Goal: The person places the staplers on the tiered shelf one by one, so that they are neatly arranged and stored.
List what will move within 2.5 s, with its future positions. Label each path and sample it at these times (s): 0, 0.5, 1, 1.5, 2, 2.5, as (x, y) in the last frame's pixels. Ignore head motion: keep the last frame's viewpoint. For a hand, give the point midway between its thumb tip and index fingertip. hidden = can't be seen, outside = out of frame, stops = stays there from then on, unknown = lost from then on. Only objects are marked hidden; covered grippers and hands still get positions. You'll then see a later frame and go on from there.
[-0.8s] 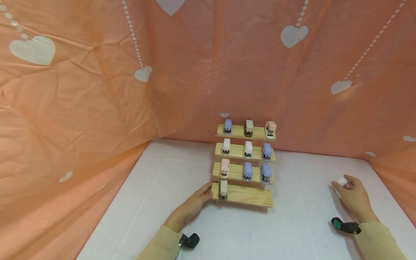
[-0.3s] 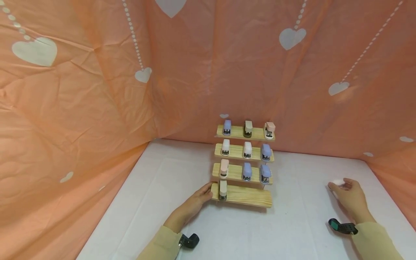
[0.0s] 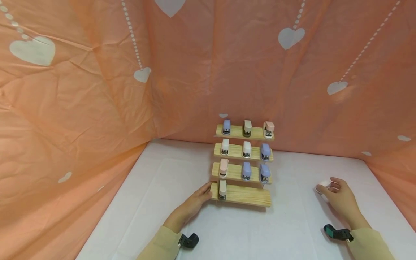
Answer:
small white stapler: (324, 186) (296, 188) (276, 197) (256, 201) (245, 196) hidden
right hand: (323, 183) (294, 186) (274, 197) (253, 201) (242, 197) unknown

